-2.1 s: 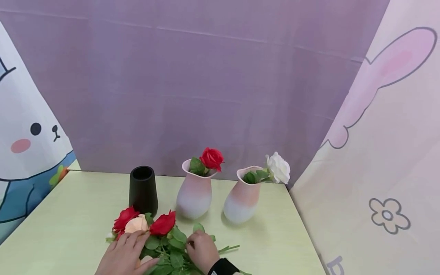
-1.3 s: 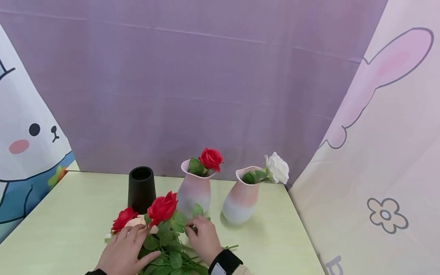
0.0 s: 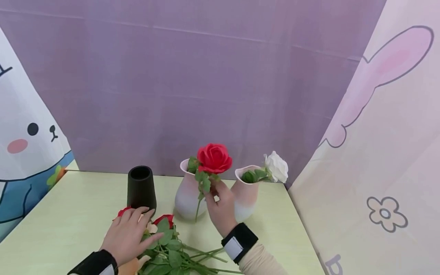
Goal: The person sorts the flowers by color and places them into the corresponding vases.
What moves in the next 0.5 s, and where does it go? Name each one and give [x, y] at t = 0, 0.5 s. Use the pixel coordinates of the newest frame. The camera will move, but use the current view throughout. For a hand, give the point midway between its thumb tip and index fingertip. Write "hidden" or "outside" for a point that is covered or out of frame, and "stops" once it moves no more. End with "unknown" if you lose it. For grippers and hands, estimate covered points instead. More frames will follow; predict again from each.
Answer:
red rose: [214, 160] [230, 159]
right hand: [205, 183] [214, 174]

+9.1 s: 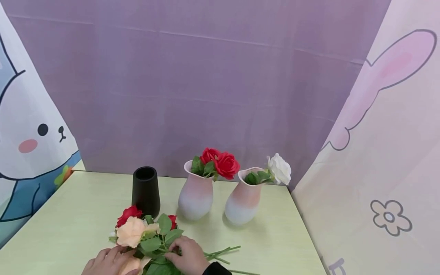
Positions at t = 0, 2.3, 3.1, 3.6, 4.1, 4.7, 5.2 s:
peach rose: [132, 232] [163, 189] [179, 164] [201, 158] [214, 164] [232, 171] [239, 172]
left hand: [142, 258] [141, 258] [141, 252] [140, 245] [141, 239] stops
right hand: [171, 246] [187, 218] [187, 200] [189, 190] unknown

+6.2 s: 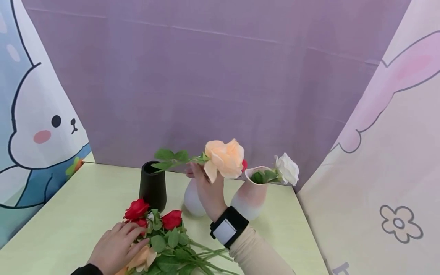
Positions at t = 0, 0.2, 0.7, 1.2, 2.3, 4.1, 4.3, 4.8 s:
peach rose: hidden [221, 153] [197, 131] [178, 131] [181, 139] stops

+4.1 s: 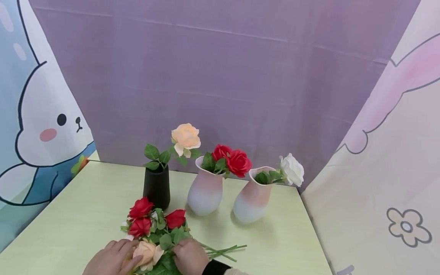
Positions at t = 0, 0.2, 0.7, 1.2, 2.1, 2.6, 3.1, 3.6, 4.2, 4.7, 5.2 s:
peach rose: [147, 254] [148, 254] [150, 251] [158, 226] [216, 160] [253, 152] [258, 156] [260, 159] [243, 157] [204, 151] [171, 153]
left hand: [146, 245] [146, 246] [147, 248] [148, 242] [159, 232] [160, 234] [160, 234] [162, 237] stops
right hand: [176, 249] [180, 247] [180, 244] [184, 225] [211, 174] [221, 157] [224, 155] [225, 157] [217, 153] [190, 155] [183, 166]

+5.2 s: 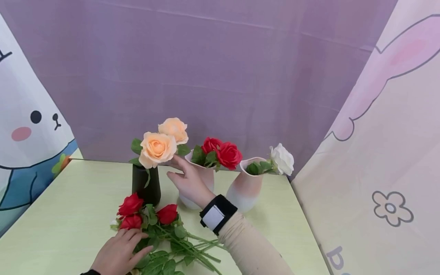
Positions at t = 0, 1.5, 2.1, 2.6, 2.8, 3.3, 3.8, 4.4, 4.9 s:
red rose: [131, 205] [131, 205] [131, 205] [131, 205] [131, 205] [131, 205] [133, 205] [126, 206] [146, 190]
left hand: [154, 237] [151, 238] [154, 239] [162, 247] [160, 250] [162, 255] [161, 264] [160, 258] [169, 247]
right hand: [171, 162] [169, 152] [176, 162] [185, 177] [187, 191] [177, 224] [176, 235] [176, 229] [185, 221]

